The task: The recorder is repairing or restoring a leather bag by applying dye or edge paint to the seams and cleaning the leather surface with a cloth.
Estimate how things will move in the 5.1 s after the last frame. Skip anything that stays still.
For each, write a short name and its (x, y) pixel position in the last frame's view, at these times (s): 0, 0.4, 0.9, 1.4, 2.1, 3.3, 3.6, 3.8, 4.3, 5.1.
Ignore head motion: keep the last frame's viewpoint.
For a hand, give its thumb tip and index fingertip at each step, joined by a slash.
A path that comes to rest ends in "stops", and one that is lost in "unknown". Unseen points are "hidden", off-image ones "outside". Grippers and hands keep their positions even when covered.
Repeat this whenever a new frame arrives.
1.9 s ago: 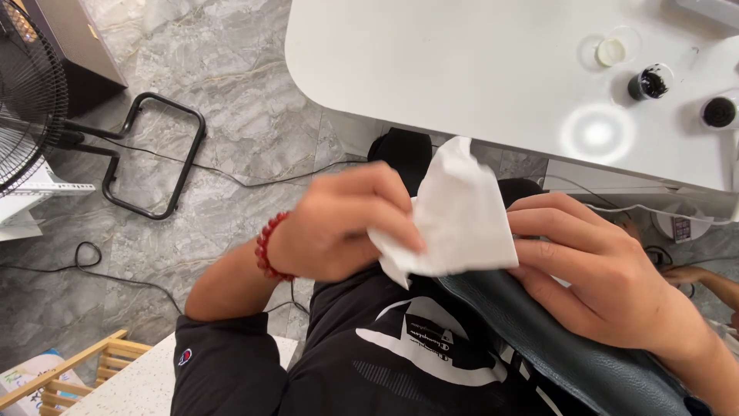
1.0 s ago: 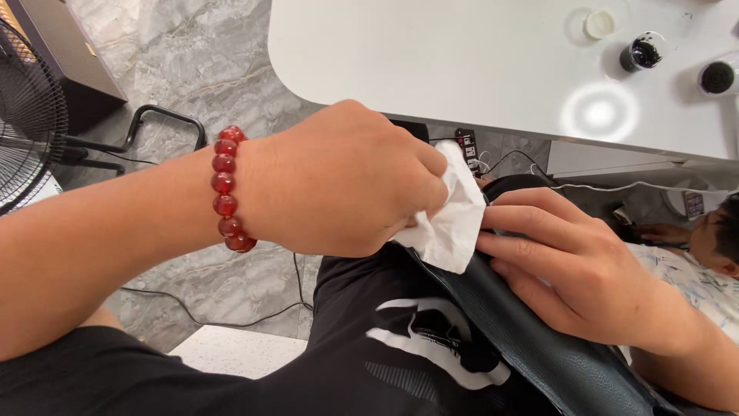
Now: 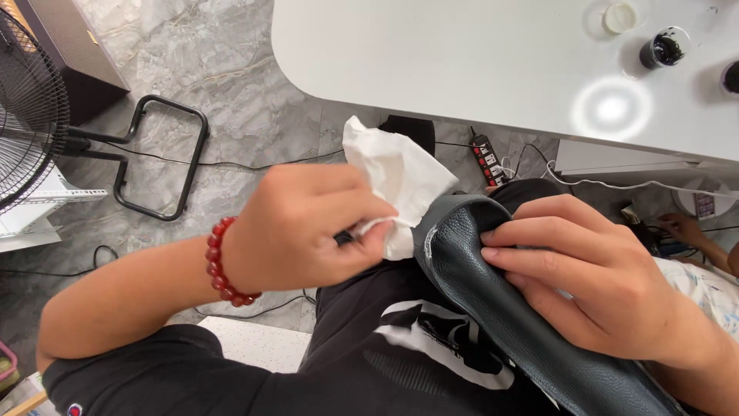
white tissue: (395, 179) (406, 211) (401, 244) (410, 212) (359, 191) (397, 226) (380, 179) (396, 166) (421, 133) (487, 203)
dark blue-grey leather bag: (520, 324) (517, 328) (506, 326) (505, 331) (507, 330) (513, 329) (514, 323) (510, 321) (578, 347) (556, 331)
left hand: (386, 222)/(383, 217) (413, 257)/(388, 251) (411, 272)/(392, 264) (394, 248)/(370, 248) (406, 275)/(396, 249) (378, 218)/(377, 212) (337, 163)/(340, 176) (352, 138)/(361, 158) (386, 150)/(399, 93) (448, 209)/(497, 189)
right hand: (514, 273)/(490, 250) (509, 283)/(488, 257) (511, 292)/(483, 260) (512, 287)/(485, 262) (513, 278)/(489, 257) (512, 280)/(491, 258) (514, 279)/(494, 256) (513, 277)/(494, 252) (534, 278)/(526, 251) (545, 268)/(531, 241)

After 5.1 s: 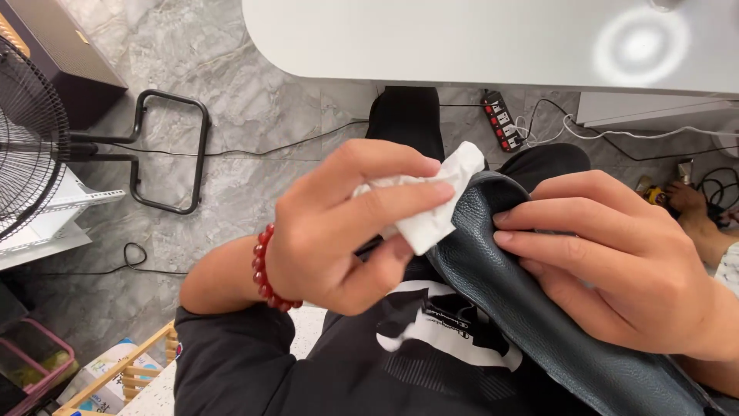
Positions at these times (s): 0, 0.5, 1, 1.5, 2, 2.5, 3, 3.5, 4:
white tissue: (433, 202) (441, 215) (424, 239) (357, 219) (425, 187) (361, 308) hidden hidden hidden
dark blue-grey leather bag: (537, 329) (526, 319) (500, 317) (501, 313) (501, 317) (505, 317) stops
left hand: (396, 213)/(437, 188) (410, 262)/(426, 234) (398, 274)/(411, 267) (345, 249)/(338, 224) (397, 226)/(399, 214) (409, 225)/(388, 227) (405, 231)/(376, 234) (404, 237)/(390, 218) (402, 208)/(385, 213)
right hand: (526, 259)/(503, 232) (516, 271)/(494, 242) (514, 282)/(487, 255) (517, 263)/(489, 238) (509, 263)/(485, 237) (499, 263)/(474, 236) (501, 256)/(475, 229) (499, 250)/(473, 225) (496, 246)/(468, 221)

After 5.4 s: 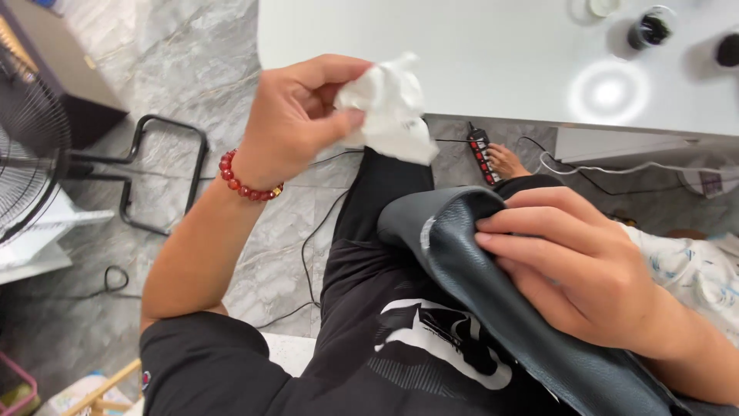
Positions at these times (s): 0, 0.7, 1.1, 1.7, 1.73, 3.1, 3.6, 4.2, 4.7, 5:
white tissue: (390, 110) (486, 21) stops
dark blue-grey leather bag: (514, 312) (562, 341) (532, 245) (578, 263) (579, 259) (641, 274) (493, 297) (455, 269) (470, 260) (474, 263)
white and pink hair dryer: (729, 51) (729, 51) (729, 51) outside (737, 64) (723, 28) stops
small dark sandpaper piece: hidden hidden hidden hidden hidden outside (560, 312) (471, 290) (434, 315) (435, 316)
left hand: (360, 108)/(371, 71) outside (427, 198)/(514, 180) (445, 226)/(503, 176) (447, 223)/(504, 174) (474, 275)/(546, 180) (455, 331)/(501, 229) (447, 327)/(464, 222) (444, 319)/(460, 221) (442, 316)/(458, 220)
right hand: (507, 254)/(489, 230) (510, 271)/(500, 243) (615, 299)/(619, 285) outside (721, 117)/outside outside (537, 348)/(537, 309) (487, 305)/(475, 272) (462, 330)/(438, 295) (471, 324)/(440, 299)

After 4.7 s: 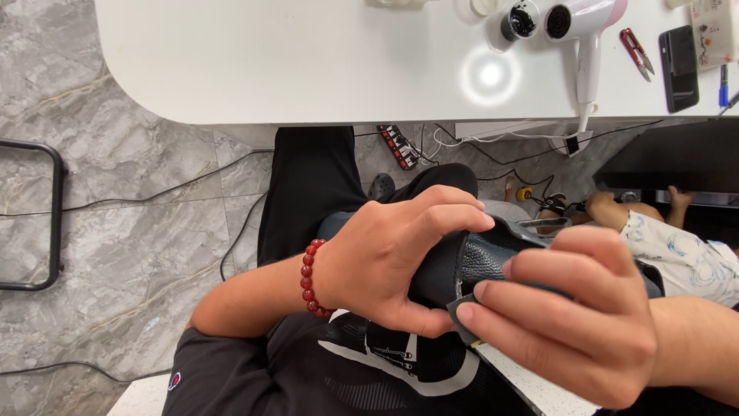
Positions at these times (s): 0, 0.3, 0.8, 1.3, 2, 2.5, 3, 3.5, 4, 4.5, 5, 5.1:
dark blue-grey leather bag: (485, 254) (489, 256) (487, 252) (498, 255) (502, 259) (510, 260) (518, 259) (502, 250) (501, 247) (504, 249) stops
small dark sandpaper piece: (464, 318) (463, 318) (473, 299) (471, 295) (467, 310) (463, 323) (464, 329) (478, 308) (478, 305) (481, 317) (472, 314) (477, 318)
right hand: (489, 324)/(471, 298) (496, 317)/(472, 301) (500, 303)/(470, 290) (500, 294)/(471, 287) (498, 301)/(475, 293) (491, 316)/(478, 303) (497, 327)/(487, 301) (492, 301)/(490, 280) (499, 296)/(492, 280) (503, 298)/(491, 283) (496, 297)/(490, 282) (498, 309)/(495, 290)

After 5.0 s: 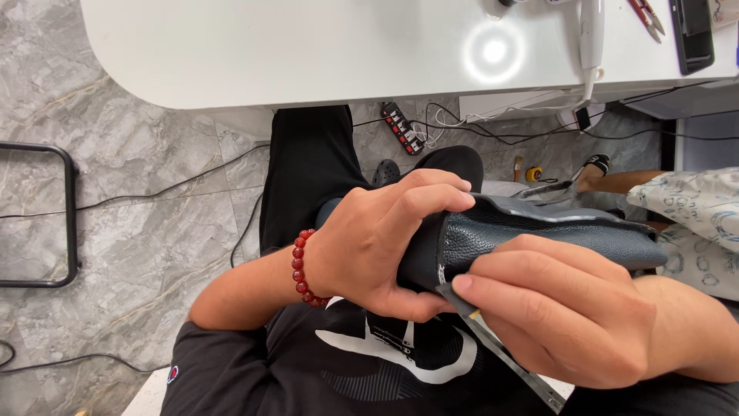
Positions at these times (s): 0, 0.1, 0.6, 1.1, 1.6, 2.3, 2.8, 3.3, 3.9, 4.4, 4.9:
dark blue-grey leather bag: (497, 233) (497, 235) (528, 225) (555, 239) (562, 254) (501, 209) (497, 202) (485, 191) (484, 197) (481, 197) (482, 187)
small dark sandpaper piece: (458, 302) (464, 306) (475, 287) (474, 315) (487, 318) (464, 297) (445, 301) (441, 307) (443, 313) (438, 315) (433, 326)
left hand: (457, 305)/(458, 196) (457, 309)/(459, 199) (461, 312)/(467, 223) (449, 307)/(464, 232) (441, 298)/(452, 216) (440, 279)/(426, 232) (452, 303)/(428, 239) (454, 298)/(428, 234) (455, 292)/(434, 234) (454, 299)/(430, 237) (459, 292)/(432, 234)
right hand: (485, 284)/(475, 267) (488, 296)/(480, 276) (479, 290)/(483, 268) (464, 313)/(480, 302) (476, 312)/(500, 303) (468, 302)/(480, 287) (447, 315)/(455, 289) (446, 311)/(456, 288) (453, 315)/(461, 292) (446, 322)/(451, 297) (453, 331)/(453, 300)

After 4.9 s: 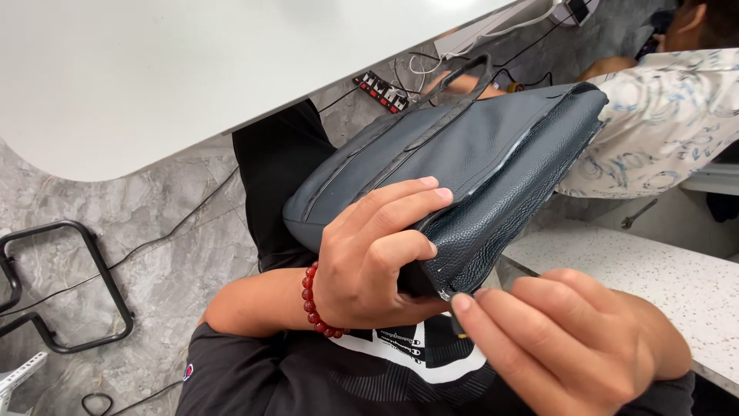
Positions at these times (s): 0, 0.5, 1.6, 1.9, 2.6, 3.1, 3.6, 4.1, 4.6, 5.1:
dark blue-grey leather bag: (468, 168) (469, 173) (469, 167) (469, 168) (462, 169) (458, 176) (455, 176) (450, 179) (453, 178) (457, 176)
small dark sandpaper piece: (460, 322) (468, 318) (466, 337) (481, 331) (491, 321) (481, 322) (473, 321) (470, 331) (459, 340) (457, 328)
left hand: (478, 280)/(424, 238) (467, 294)/(431, 248) (477, 293)/(430, 250) (479, 291)/(431, 248) (479, 288)/(428, 242) (472, 283)/(428, 244) (463, 284)/(426, 239) (466, 281)/(420, 239) (463, 291)/(416, 245) (464, 289)/(420, 248)
right hand: (483, 320)/(471, 292) (483, 305)/(477, 281) (462, 332)/(472, 306) (474, 313)/(479, 299) (460, 302)/(483, 286) (463, 296)/(485, 290) (459, 292)/(476, 293) (462, 298)/(472, 300) (465, 338)/(472, 325) (463, 339)/(471, 319)

